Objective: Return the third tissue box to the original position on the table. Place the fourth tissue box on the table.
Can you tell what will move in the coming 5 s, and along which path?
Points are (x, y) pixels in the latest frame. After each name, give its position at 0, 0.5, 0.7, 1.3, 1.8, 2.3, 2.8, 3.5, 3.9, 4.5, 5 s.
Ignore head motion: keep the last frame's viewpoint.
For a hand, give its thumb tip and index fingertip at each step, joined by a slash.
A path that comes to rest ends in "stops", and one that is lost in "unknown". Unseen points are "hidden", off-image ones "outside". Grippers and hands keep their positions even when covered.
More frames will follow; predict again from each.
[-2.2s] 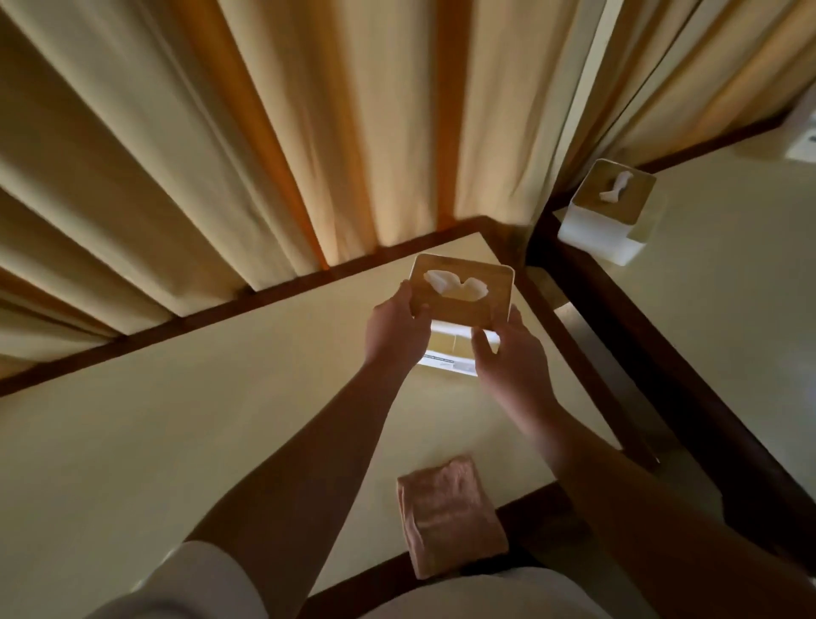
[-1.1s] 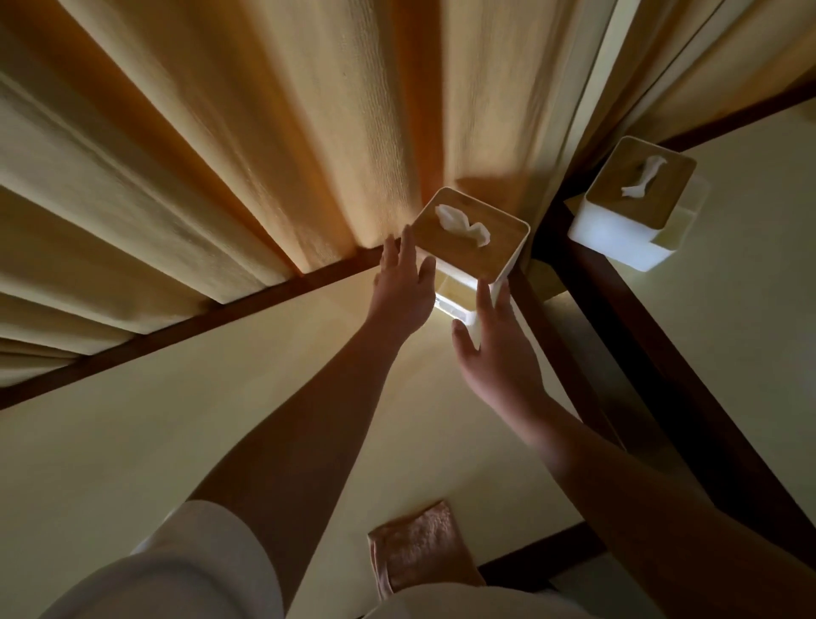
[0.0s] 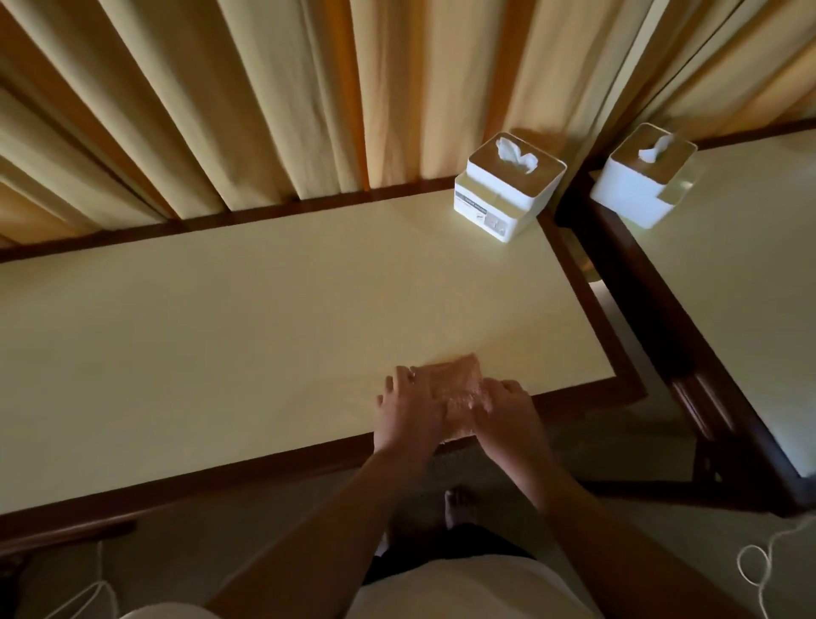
folded peach cloth: (453, 394) (447, 399) (430, 401) (292, 405) (206, 412) (209, 423) (170, 440) stops
left hand: (442, 398)/(429, 372) (425, 385)/(422, 375) (402, 385)/(403, 369) (244, 395)/(239, 374) (146, 399)/(153, 376) (173, 455)/(181, 440) (93, 415)/(96, 375) outside outside outside outside
right hand: (480, 400)/(477, 390) (451, 369)/(462, 369) (432, 379)/(441, 371) (310, 385)/(302, 372) (222, 398)/(211, 390) (217, 440)/(217, 418) (140, 428)/(145, 385) outside outside outside outside

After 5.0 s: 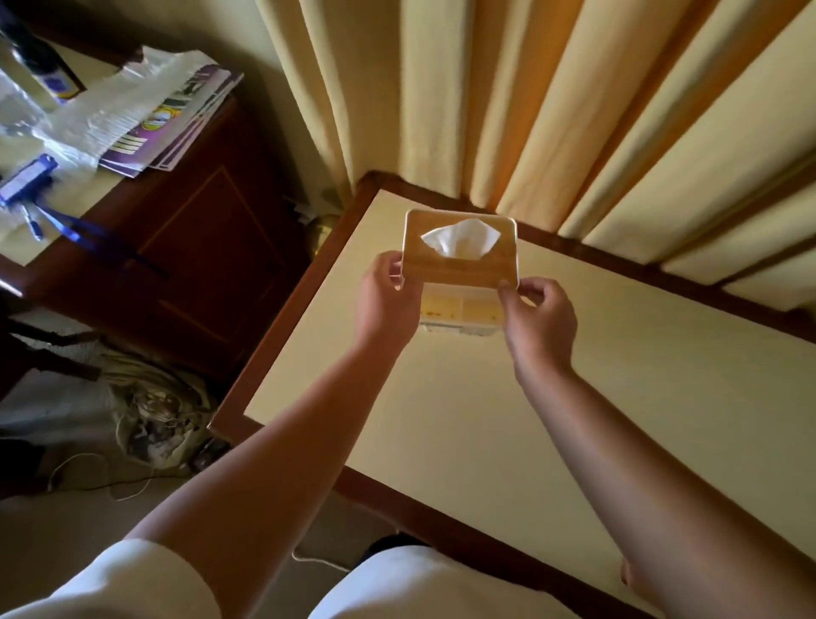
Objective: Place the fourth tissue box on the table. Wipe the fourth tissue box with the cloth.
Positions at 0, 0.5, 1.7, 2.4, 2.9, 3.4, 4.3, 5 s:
white tissue box with wooden lid: (460, 267) (584, 447) (602, 497) (602, 497) (602, 497) (602, 497) (596, 488) (595, 483)
folded peach cloth: (632, 578) (632, 578) (632, 578) (696, 581) outside (479, 526) (518, 429) (499, 478)
left hand: (416, 270)/(412, 257) (553, 434)/(535, 428) outside/(702, 556) (655, 604)/(676, 593) outside (474, 510)/(489, 497) (528, 437)/(550, 468) (512, 496)/(540, 489)
right hand: (507, 281)/(518, 284) (641, 486)/(658, 483) (674, 617)/(696, 560) outside/(705, 593) outside/(667, 588) (545, 545)/(567, 485) (547, 527)/(555, 480) (553, 534)/(558, 485)

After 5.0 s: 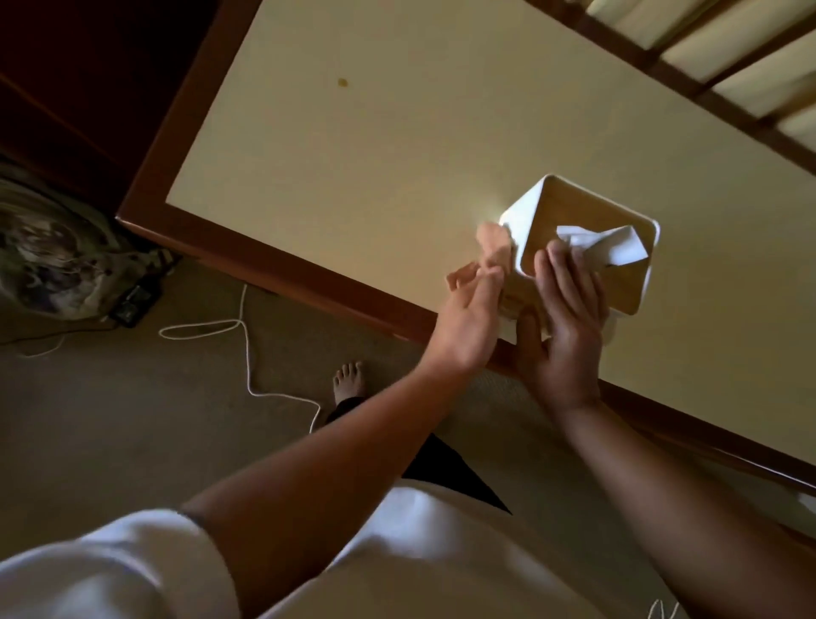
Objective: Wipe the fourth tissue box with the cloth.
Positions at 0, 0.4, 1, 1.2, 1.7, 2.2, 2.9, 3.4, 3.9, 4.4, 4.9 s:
white tissue box with wooden lid: (580, 255) (581, 255) (582, 254) (581, 253) (581, 251) (580, 252) (565, 274) (549, 275) (555, 281) (563, 284) (567, 286)
folded peach cloth: (488, 251) (495, 246) (501, 204) (485, 264) (488, 275) (479, 302) (450, 280) (450, 284) (477, 290) (483, 260) (526, 196)
left hand: (501, 266)/(524, 268) (512, 262)/(533, 259) (516, 201)/(518, 210) (491, 282)/(508, 280) (492, 290)/(497, 266) (461, 302)/(496, 325) (431, 252)/(462, 264) (429, 266)/(465, 294) (495, 304)/(511, 290) (511, 255)/(531, 264) (529, 206)/(538, 236)
right hand: (536, 303)/(548, 255) (539, 307)/(545, 255) (538, 307)/(544, 255) (539, 302)/(546, 255) (537, 302)/(548, 255) (533, 307)/(550, 256) (512, 315)/(531, 274) (531, 341)/(546, 308) (503, 370)/(531, 321) (515, 368)/(529, 321) (523, 379)/(530, 321)

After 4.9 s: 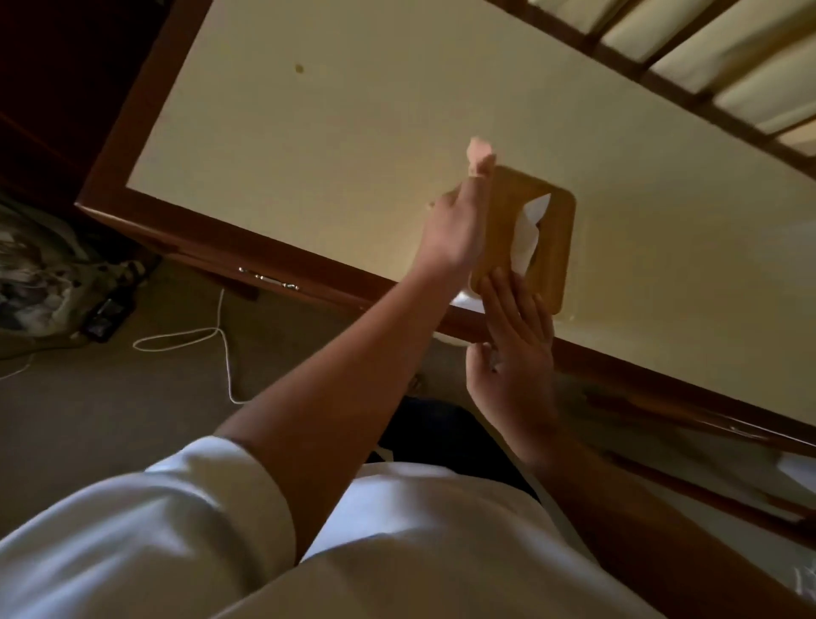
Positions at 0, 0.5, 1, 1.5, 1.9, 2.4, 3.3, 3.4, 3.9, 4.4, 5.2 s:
white tissue box with wooden lid: (524, 245) (525, 245) (524, 245) (523, 254) (534, 243) (518, 255) (524, 250) (524, 251) (526, 255) (520, 251) (508, 266)
folded peach cloth: (478, 161) (469, 186) (430, 276) (397, 264) (400, 252) (430, 255) (439, 264) (445, 254) (439, 195) (427, 313) (383, 274)
left hand: (480, 167)/(494, 201) (475, 181)/(493, 209) (402, 247)/(435, 277) (369, 223)/(400, 250) (395, 228)/(412, 243) (419, 253)/(449, 272) (459, 251)/(473, 230) (461, 238)/(473, 229) (450, 180)/(455, 205) (384, 282)/(419, 288) (358, 252)/(368, 241)
right hand: (490, 337)/(491, 279) (496, 343)/(494, 282) (479, 325)/(493, 285) (500, 318)/(505, 286) (569, 327)/(553, 270) (473, 322)/(488, 281) (458, 324)/(485, 267) (458, 326)/(489, 264) (483, 349)/(492, 265) (474, 333)/(496, 269) (530, 354)/(509, 317)

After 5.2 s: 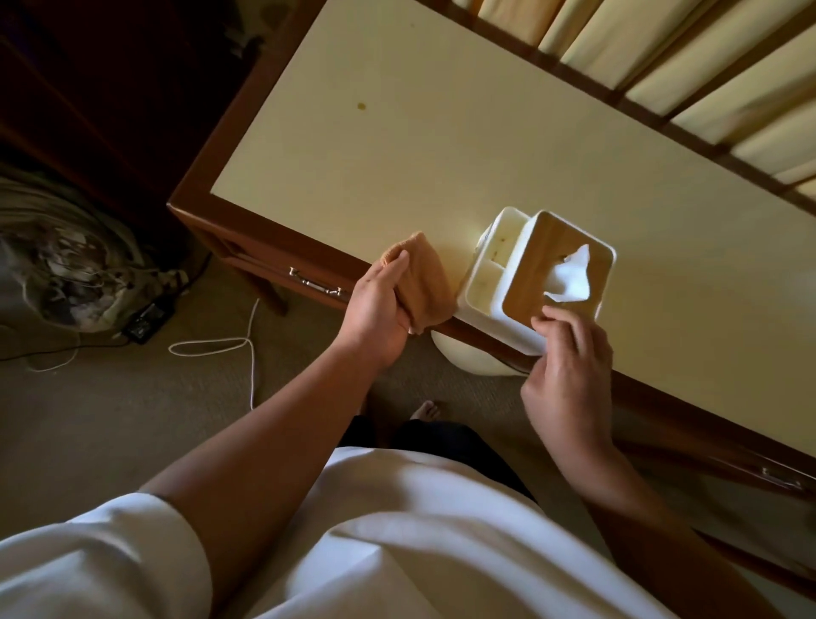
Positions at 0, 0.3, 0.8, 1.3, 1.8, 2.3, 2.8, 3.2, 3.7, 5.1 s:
white tissue box with wooden lid: (541, 278) (542, 276) (541, 272) (551, 272) (550, 269) (552, 271) (548, 267) (547, 265) (555, 263) (563, 262)
folded peach cloth: (423, 281) (431, 281) (461, 221) (471, 232) (477, 258) (477, 259) (471, 258) (450, 333) (504, 184) (502, 246)
left hand: (404, 258)/(412, 251) (422, 258)/(441, 267) (487, 201)/(489, 241) (494, 220)/(489, 217) (462, 231)/(489, 260) (462, 232)/(477, 260) (460, 226)/(477, 259) (438, 286)/(460, 318) (497, 172)/(500, 190) (535, 177)/(536, 233)
right hand: (559, 361)/(540, 325) (491, 356)/(518, 305) (495, 355)/(528, 300) (503, 355)/(534, 300) (502, 362)/(533, 297) (505, 361)/(533, 295) (507, 360)/(530, 294) (501, 351)/(532, 292) (480, 321)/(526, 276) (491, 309)/(527, 268)

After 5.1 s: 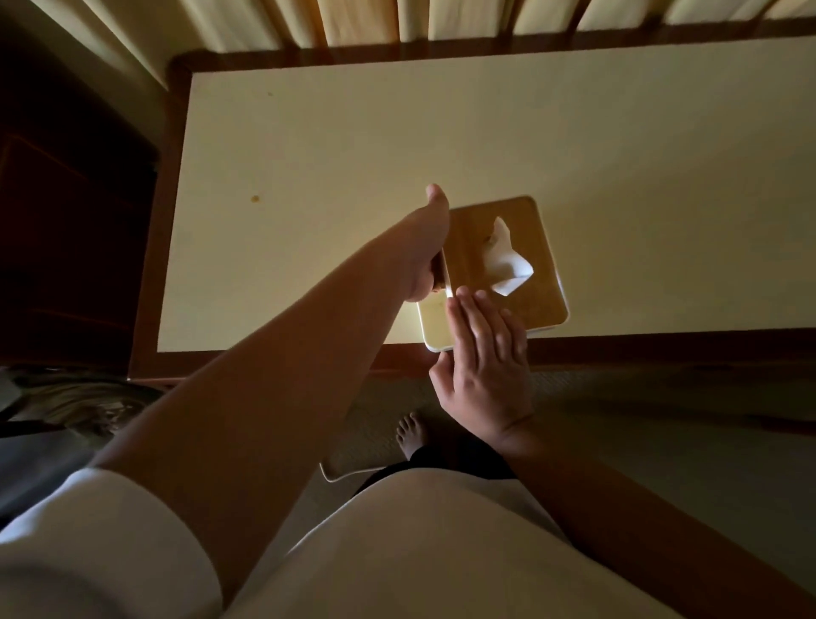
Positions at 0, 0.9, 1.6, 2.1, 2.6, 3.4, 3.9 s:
left hand: (435, 189)/(466, 240) (442, 184)/(471, 247) (439, 169)/(466, 229) (446, 171)/(464, 232) (462, 154)/(451, 208) (457, 158)/(447, 218) (447, 169)/(470, 239)
right hand: (450, 346)/(461, 293) (449, 362)/(464, 293) (447, 365)/(464, 293) (447, 367)/(464, 293) (445, 372)/(463, 294) (447, 374)/(462, 294) (448, 379)/(462, 296)

